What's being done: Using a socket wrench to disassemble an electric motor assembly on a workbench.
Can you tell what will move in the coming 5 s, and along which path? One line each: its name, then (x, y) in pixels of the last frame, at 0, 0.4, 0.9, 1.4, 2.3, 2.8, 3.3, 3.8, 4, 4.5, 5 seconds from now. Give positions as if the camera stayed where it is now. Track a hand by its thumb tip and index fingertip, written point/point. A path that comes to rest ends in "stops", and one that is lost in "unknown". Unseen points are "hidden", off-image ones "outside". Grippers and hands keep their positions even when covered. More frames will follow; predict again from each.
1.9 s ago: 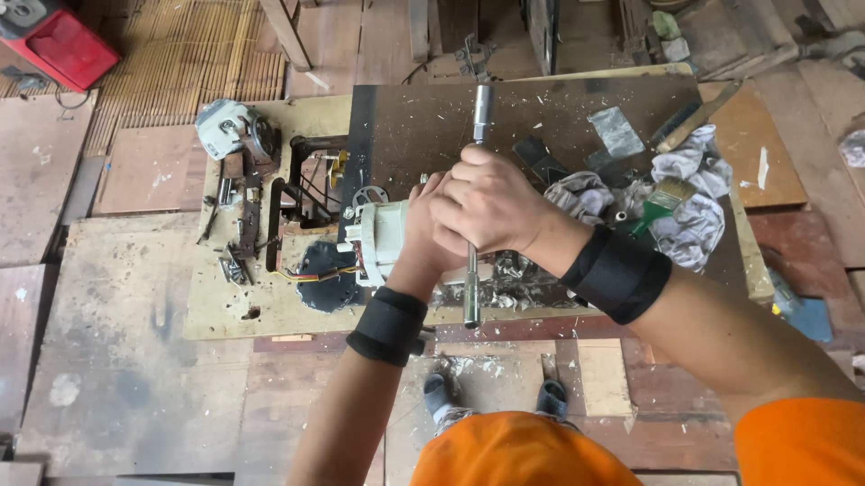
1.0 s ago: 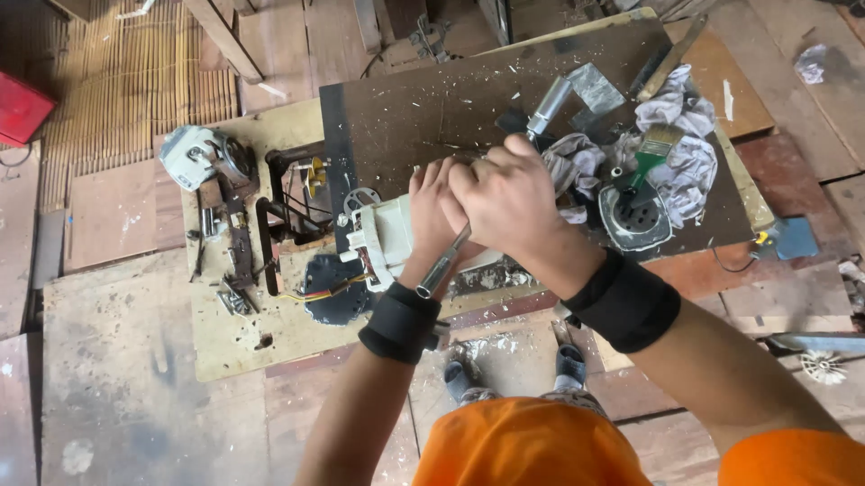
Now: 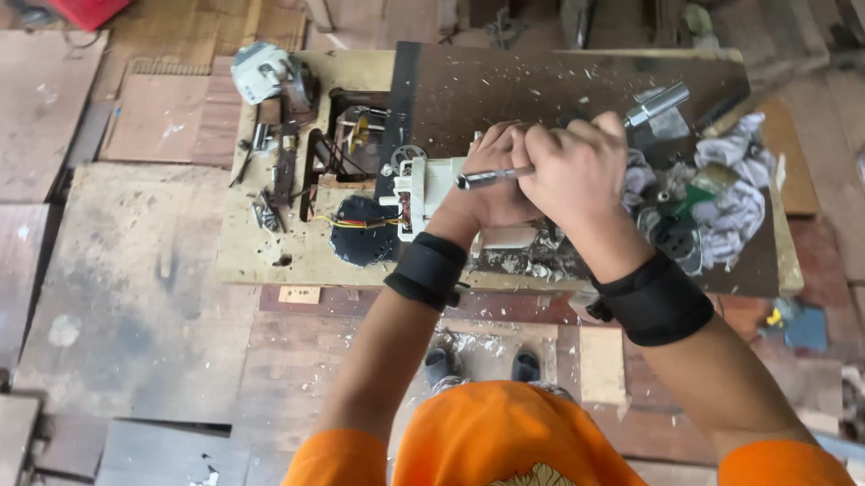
chrome three-way socket wrench: (570, 157) (586, 152) (589, 152) (641, 159) (635, 159) (664, 168) (669, 177) (668, 185) (672, 184) (612, 172) (593, 161)
white electric motor assembly: (459, 197) (471, 202) (475, 200) (470, 198) (471, 197) (504, 188) (501, 185) (499, 191) (495, 190) (491, 194) (474, 193)
left hand: (543, 204)/(541, 135) (520, 232)/(520, 136) (531, 223)/(518, 139) (534, 215)/(515, 128) (526, 214)/(503, 133) (535, 193)/(527, 121) (545, 189)/(546, 138) (545, 182)/(544, 140) (545, 174)/(536, 136) (529, 146)/(533, 131) (521, 150)/(531, 131)
right hand: (523, 131)/(547, 161) (526, 149)/(557, 163) (525, 170)/(550, 164) (572, 158)/(603, 162) (580, 141)/(624, 165) (607, 151)/(633, 164) (637, 147)/(652, 168) (634, 161)/(647, 173) (637, 164)/(649, 185) (568, 164)/(601, 176) (544, 190)/(576, 189)

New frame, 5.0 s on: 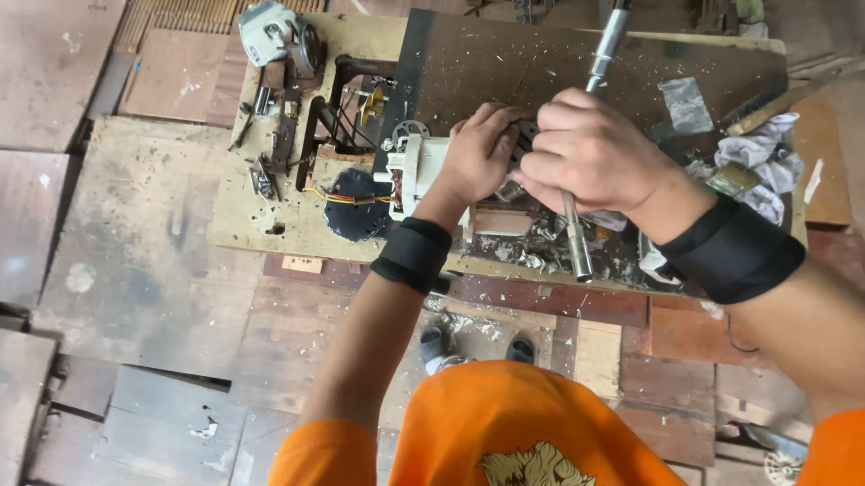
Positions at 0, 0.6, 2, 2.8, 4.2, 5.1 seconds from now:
chrome three-way socket wrench: (570, 151) (548, 147) (554, 152) (583, 114) (560, 132) (545, 147)
white electric motor assembly: (453, 177) (445, 175) (463, 149) (462, 144) (415, 169) (446, 158)
left hand: (512, 134)/(525, 114) (516, 139)/(518, 114) (581, 125)/(584, 124) (524, 103)/(532, 77) (531, 171)/(521, 115) (524, 186)/(533, 160)
right hand: (517, 180)/(551, 181) (504, 142)/(529, 159) (488, 173)/(532, 197) (554, 136)/(570, 124) (543, 120)/(555, 141) (534, 161)/(529, 138)

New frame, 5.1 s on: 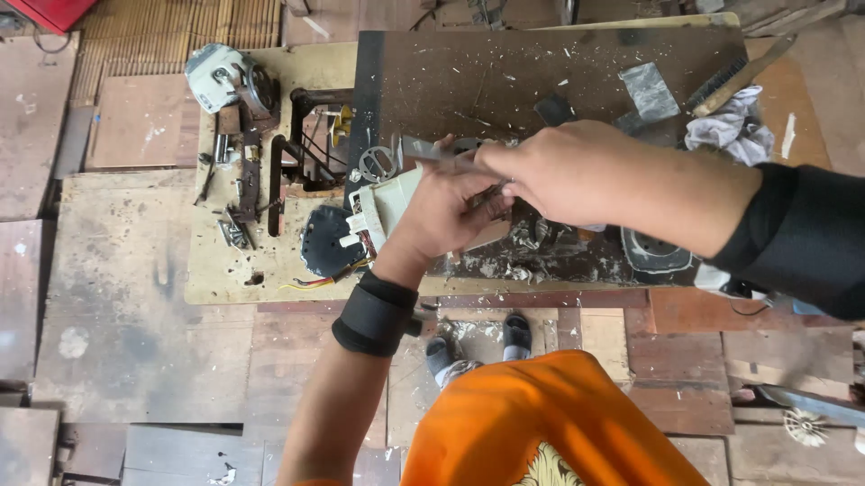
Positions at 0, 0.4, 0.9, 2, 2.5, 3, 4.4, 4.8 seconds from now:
chrome three-way socket wrench: (520, 175) (507, 164) (508, 184) (458, 189) (479, 187) (585, 174) (613, 182) (558, 173)
white electric motor assembly: (419, 207) (415, 209) (411, 210) (391, 211) (389, 208) (384, 212) (434, 201) (420, 203)
left hand: (505, 211)/(511, 184) (486, 225)/(427, 127) (465, 239)/(433, 163) (481, 217)/(500, 171) (469, 236)/(489, 174) (469, 236)/(489, 169) (463, 200)/(451, 141) (468, 207)/(447, 137)
right hand: (512, 192)/(503, 167) (515, 184)/(506, 182) (509, 195)/(516, 158) (464, 214)/(442, 188) (465, 197)/(485, 183) (567, 182)/(597, 178) (589, 173)/(611, 173) (542, 169)/(561, 166)

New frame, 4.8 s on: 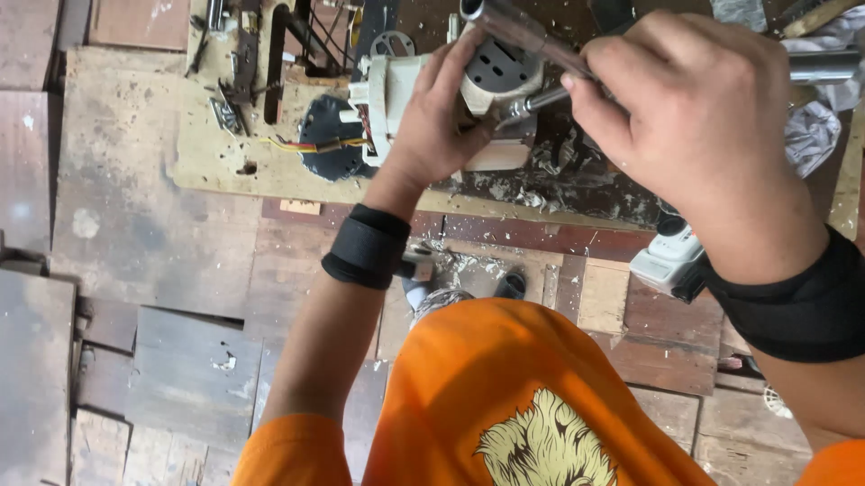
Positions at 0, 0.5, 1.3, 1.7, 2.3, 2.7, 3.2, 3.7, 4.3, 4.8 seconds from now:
chrome three-way socket wrench: (608, 81) (542, 76) (500, 66) (510, 75) (514, 87) (524, 80) (527, 75) (512, 77) (512, 78) (497, 81)
left hand: (489, 124)/(474, 28) (486, 138)/(473, 41) (510, 101)/(522, 70) (506, 103)/(524, 83) (521, 114)/(522, 99) (518, 113)/(531, 90) (515, 110)/(525, 89) (521, 111)/(530, 77) (523, 106)/(535, 85) (522, 110)/(541, 78)
right hand: (589, 73)/(614, 71) (523, 74)/(549, 65) (554, 76)/outside (563, 197)/(544, 154) (596, 41)/outside (578, 160)/(539, 133) (592, 47)/outside (471, 214)/(448, 135) (616, 137)/(651, 18) (574, 59)/outside

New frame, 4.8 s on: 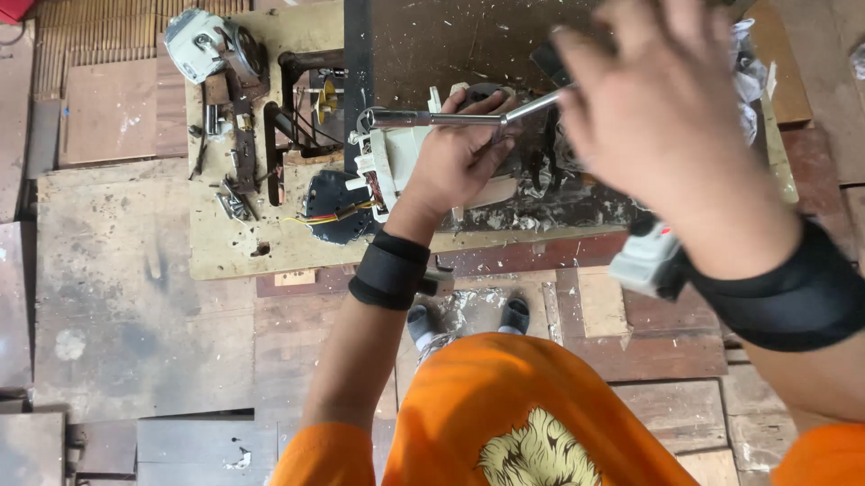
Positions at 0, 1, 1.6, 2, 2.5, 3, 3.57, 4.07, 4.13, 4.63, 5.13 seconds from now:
chrome three-way socket wrench: (504, 120) (507, 115) (528, 120) (516, 120) (514, 117) (515, 117) (503, 123) (497, 129) (491, 123) (502, 129) (489, 126)
left hand: (508, 147)/(519, 120) (504, 149)/(514, 128) (501, 151)/(514, 129) (506, 148)/(505, 133) (509, 150)/(513, 125) (510, 153)/(510, 135) (503, 155)/(508, 139) (503, 157)/(512, 138) (502, 156)/(509, 143) (509, 153)/(518, 127) (502, 152)/(511, 143)
right hand: (560, 95)/(555, 35) (540, 173)/(502, 138) (544, 172)/(517, 132) (572, 87)/(554, 46) (562, 77)/(513, 44) (569, 100)/(566, 56) (549, 64)/(486, 30) (508, 271)/(465, 219) (482, 238)/(435, 190) (568, 138)/(541, 77) (560, 87)/(545, 62)

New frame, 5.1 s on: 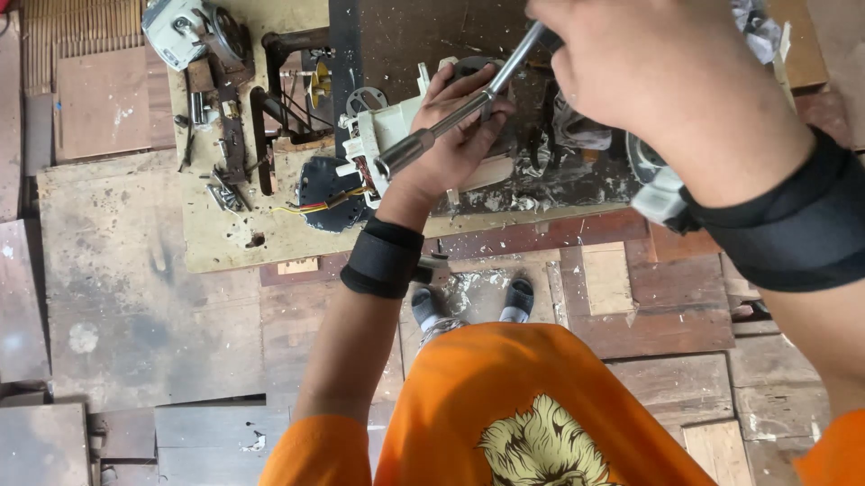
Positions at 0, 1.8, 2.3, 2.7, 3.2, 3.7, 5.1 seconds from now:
chrome three-way socket wrench: (488, 94) (498, 91) (491, 97) (487, 99) (479, 100) (478, 100) (527, 92)
left hand: (503, 121)/(512, 111) (494, 133)/(514, 112) (508, 132)/(510, 91) (490, 135)/(503, 124) (496, 136)/(502, 117) (502, 137)/(513, 91) (510, 90)/(503, 88)
right hand: (567, 46)/(550, 17) (535, 63)/(470, 34) (529, 199)/(527, 151) (544, 36)/(524, 19) (494, 222)/(458, 121) (499, 151)/(442, 100) (512, 88)/(517, 94)

